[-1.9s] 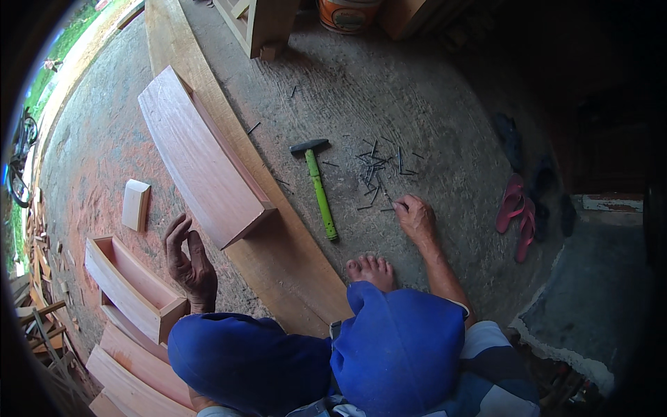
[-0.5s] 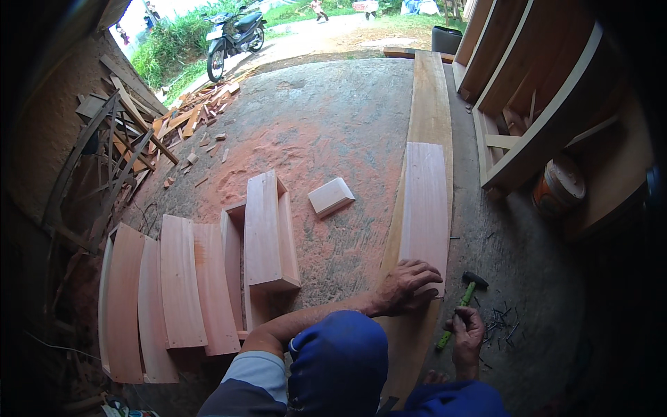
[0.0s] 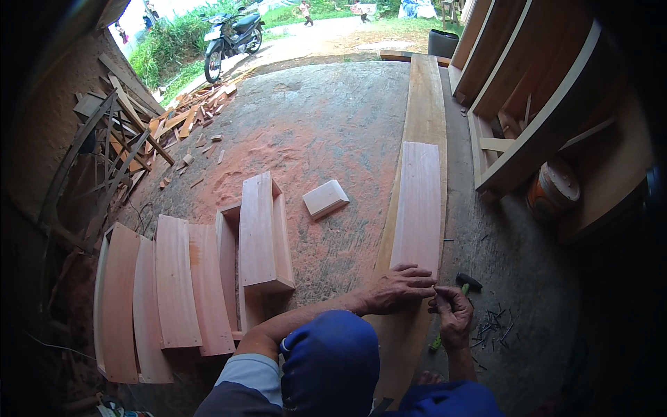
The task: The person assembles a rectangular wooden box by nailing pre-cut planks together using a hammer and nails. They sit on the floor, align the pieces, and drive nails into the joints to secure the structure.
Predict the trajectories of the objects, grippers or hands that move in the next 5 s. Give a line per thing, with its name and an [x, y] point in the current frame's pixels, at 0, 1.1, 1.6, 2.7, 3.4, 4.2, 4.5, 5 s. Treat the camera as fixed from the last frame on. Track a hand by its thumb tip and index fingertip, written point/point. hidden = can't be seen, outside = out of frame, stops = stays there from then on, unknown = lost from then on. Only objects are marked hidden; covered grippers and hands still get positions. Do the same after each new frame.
green-handled hammer: [461, 296] [461, 302] [474, 295] [466, 279] [457, 287] [527, 293] [574, 316] [445, 296]
small metal nail: [435, 289] [421, 268] [428, 277] [431, 279] [432, 285] stops
left hand: [415, 302]/[435, 291] [418, 276]/[421, 271] [423, 280]/[425, 275] [425, 285]/[429, 277] [428, 272]/[436, 260] [434, 258]/[444, 247] stops
right hand: [439, 294]/[438, 293] [450, 315]/[451, 308] [471, 330]/[483, 302] [473, 321]/[480, 285] [468, 325]/[471, 291] [486, 323]/[496, 292] [518, 322]/[543, 288] [460, 326]/[463, 296]

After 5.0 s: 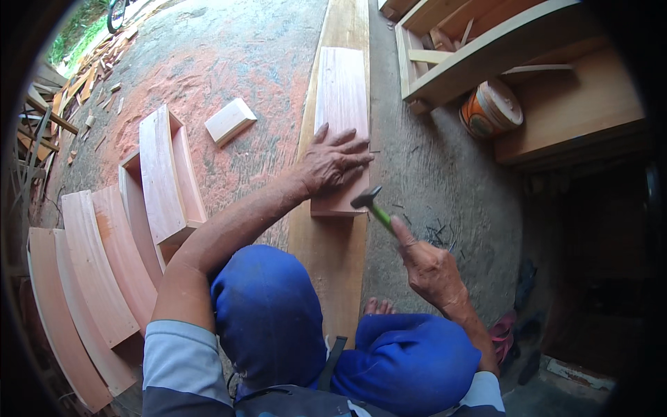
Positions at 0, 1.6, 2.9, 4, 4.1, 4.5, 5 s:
green-handled hammer: [381, 216] [371, 283] [375, 247] [358, 182] [343, 200] [346, 201] [350, 195]
small metal nail: hidden [435, 250] [320, 195] [319, 195] [319, 196] [318, 199] [317, 202]
left hand: [360, 169]/[368, 157] [351, 210]/[362, 203] [317, 197]/[320, 191] [318, 196]/[323, 191] [319, 196]/[324, 190] [320, 196]/[325, 189] [318, 155]/[318, 151]
right hand: [404, 249]/[404, 214] [424, 248]/[423, 249] [386, 279]/[384, 260] [388, 231]/[376, 191] [387, 234]/[369, 196] [389, 233]/[372, 198] [388, 230]/[383, 188]

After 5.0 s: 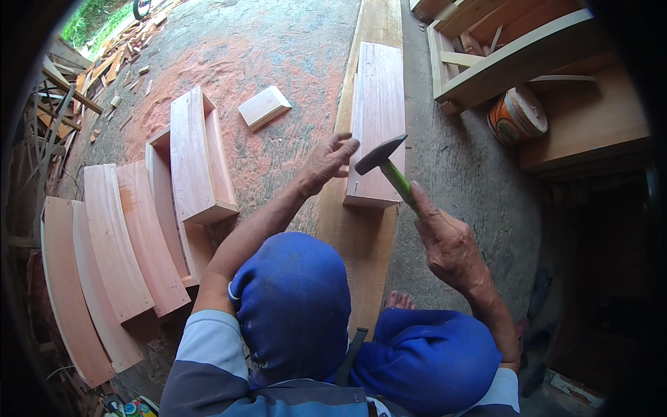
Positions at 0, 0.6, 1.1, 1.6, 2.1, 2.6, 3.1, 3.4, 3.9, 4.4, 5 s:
green-handled hammer: [396, 179] [556, 198] [379, 192] [387, 191] [371, 269] [392, 276] stops
long pinkish wooden box: [378, 122] [381, 123] [377, 124] [379, 122] [374, 119] [377, 125] [396, 134] [388, 141] [370, 141] [347, 132] [385, 131]
left hand: [354, 146]/[353, 142] [367, 152]/[367, 165] [362, 149]/[363, 161] [365, 149]/[364, 163] [357, 201]/[358, 179] [348, 195]/[357, 174] [359, 213]/[376, 206] [326, 175]/[324, 161] [301, 196]/[309, 198] [306, 177]/[317, 179] [364, 166]/[370, 175]
right hand: [423, 221]/[422, 178] [438, 219]/[446, 179] [418, 224]/[411, 190] [413, 236]/[398, 204] [380, 287]/[381, 267] [413, 247]/[416, 229] [387, 195]/[400, 176] [379, 198]/[397, 172] [366, 208]/[381, 178] [363, 196]/[375, 159] [415, 179]/[413, 164]

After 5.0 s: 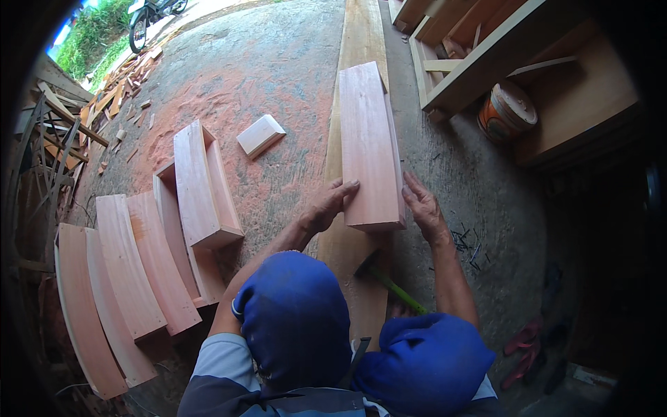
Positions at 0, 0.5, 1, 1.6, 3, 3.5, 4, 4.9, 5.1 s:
green-handled hammer: [394, 288] [394, 288] [394, 288] [394, 288] [411, 239] [406, 189] [393, 200] [390, 202] [555, 169]
long pinkish wooden box: [370, 146] [387, 150] [351, 143] [347, 142] stops
small metal nail: hidden hidden hidden [460, 286] [375, 194] [374, 195] hidden hidden [358, 202]
left hand: [354, 182]/[362, 190] [359, 180]/[364, 183] [316, 167]/[325, 171] [309, 189]/[312, 177] [362, 199]/[363, 194] [363, 201]/[366, 196] [364, 201]/[366, 198] [356, 172]/[320, 144] [354, 168]/[318, 142]
right hand: [405, 189]/[404, 174] [391, 186]/[397, 166] [461, 269]/[462, 264] [454, 291]/[456, 290] [418, 270]/[416, 240] [425, 232]/[419, 193] [419, 232]/[410, 195] [424, 231]/[418, 191] [459, 213]/[475, 163]

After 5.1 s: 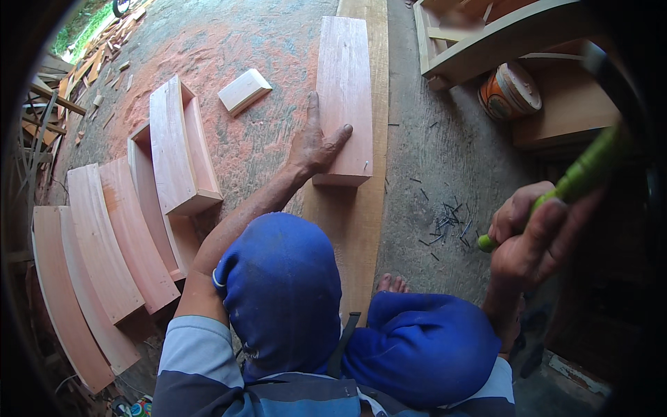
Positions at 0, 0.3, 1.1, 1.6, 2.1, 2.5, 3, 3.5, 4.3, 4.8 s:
green-handled hammer: [586, 172] [469, 131] [445, 176] [364, 248] [375, 259] [375, 259] [375, 259] [372, 250] [380, 135] [358, 152]
small metal nail: hidden hidden hidden hidden [463, 246] [441, 235] [337, 166] [338, 144] [340, 148] [343, 150]
left hand: [352, 131]/[314, 100] [345, 132]/[308, 99] [355, 131]/[318, 100] [319, 136]/[310, 119] [326, 166]/[323, 132] [352, 207]/[360, 188] [337, 175]/[339, 170] [334, 150]/[338, 147] [334, 153]/[338, 148] [336, 156]/[340, 149]
right hand: [473, 194]/[499, 144] [452, 201]/[464, 152] [421, 219]/[430, 183] [372, 265]/[371, 249] [466, 251]/[469, 245] [441, 234]/[441, 236] [368, 228]/[373, 215] [375, 264]/[382, 255] [399, 186]/[398, 138] [396, 184]/[387, 141]

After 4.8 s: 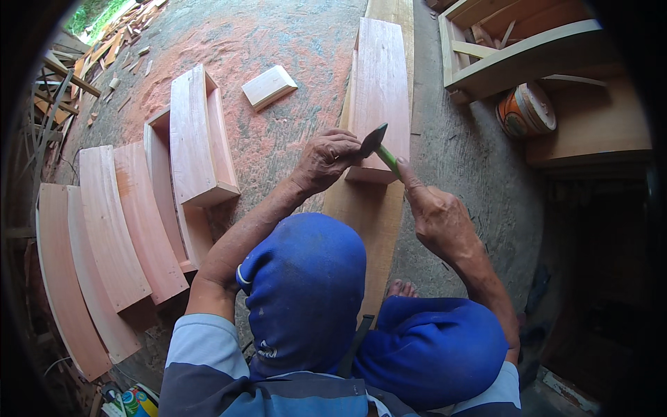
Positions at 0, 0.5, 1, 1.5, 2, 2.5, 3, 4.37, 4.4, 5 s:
green-handled hammer: [388, 158] [565, 177] [386, 159] [431, 124] [373, 175] [424, 237] [421, 246] [408, 267] stops
long pinkish wooden box: [379, 99] [379, 98] [380, 94] [370, 98] [374, 100] [368, 107] [361, 104] [391, 114] stops
small metal nail: hidden hidden hidden hidden hidden hidden hidden [479, 248] [482, 252] [387, 197]
left hand: [357, 159]/[362, 154] [365, 130]/[364, 142] [367, 133]/[365, 142] [362, 132]/[362, 140] [365, 131]/[362, 139] [351, 111]/[361, 113] [354, 116]/[358, 69] [351, 95]/[345, 77] [360, 111]/[359, 95] [381, 195]/[388, 195]
right hand: [418, 192]/[414, 150] [474, 193]/[497, 143] [419, 197]/[429, 157] [434, 195]/[444, 148] [405, 216]/[391, 181] [409, 263]/[419, 239] [406, 270]/[414, 252] [479, 246]/[480, 245] [475, 243]/[475, 242] [398, 201]/[391, 194]

